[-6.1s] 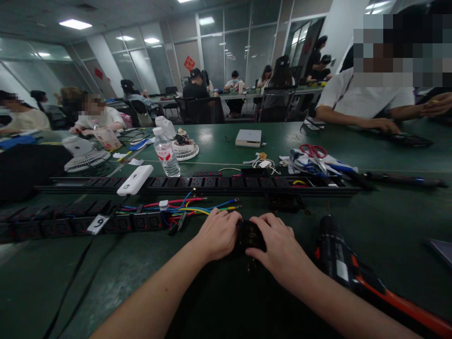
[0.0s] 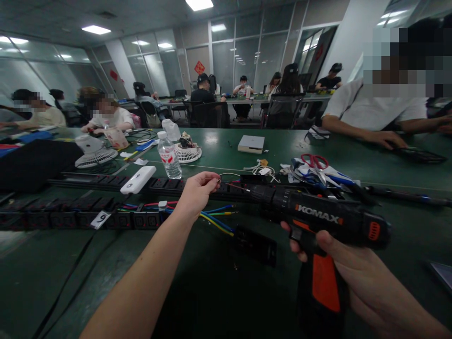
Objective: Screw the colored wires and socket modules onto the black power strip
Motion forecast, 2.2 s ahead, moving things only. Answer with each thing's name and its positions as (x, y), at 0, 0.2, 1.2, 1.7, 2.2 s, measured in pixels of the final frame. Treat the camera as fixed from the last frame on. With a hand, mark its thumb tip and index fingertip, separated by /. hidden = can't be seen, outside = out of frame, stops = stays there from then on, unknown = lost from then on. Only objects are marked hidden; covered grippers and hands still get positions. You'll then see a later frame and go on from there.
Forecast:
small screw: (218, 182) (221, 182) (226, 183) (226, 186) (225, 180)
left hand: (222, 180)/(220, 178) (223, 181)/(222, 179) (229, 182)/(227, 183) (228, 184)/(228, 187) (223, 181)/(228, 178)

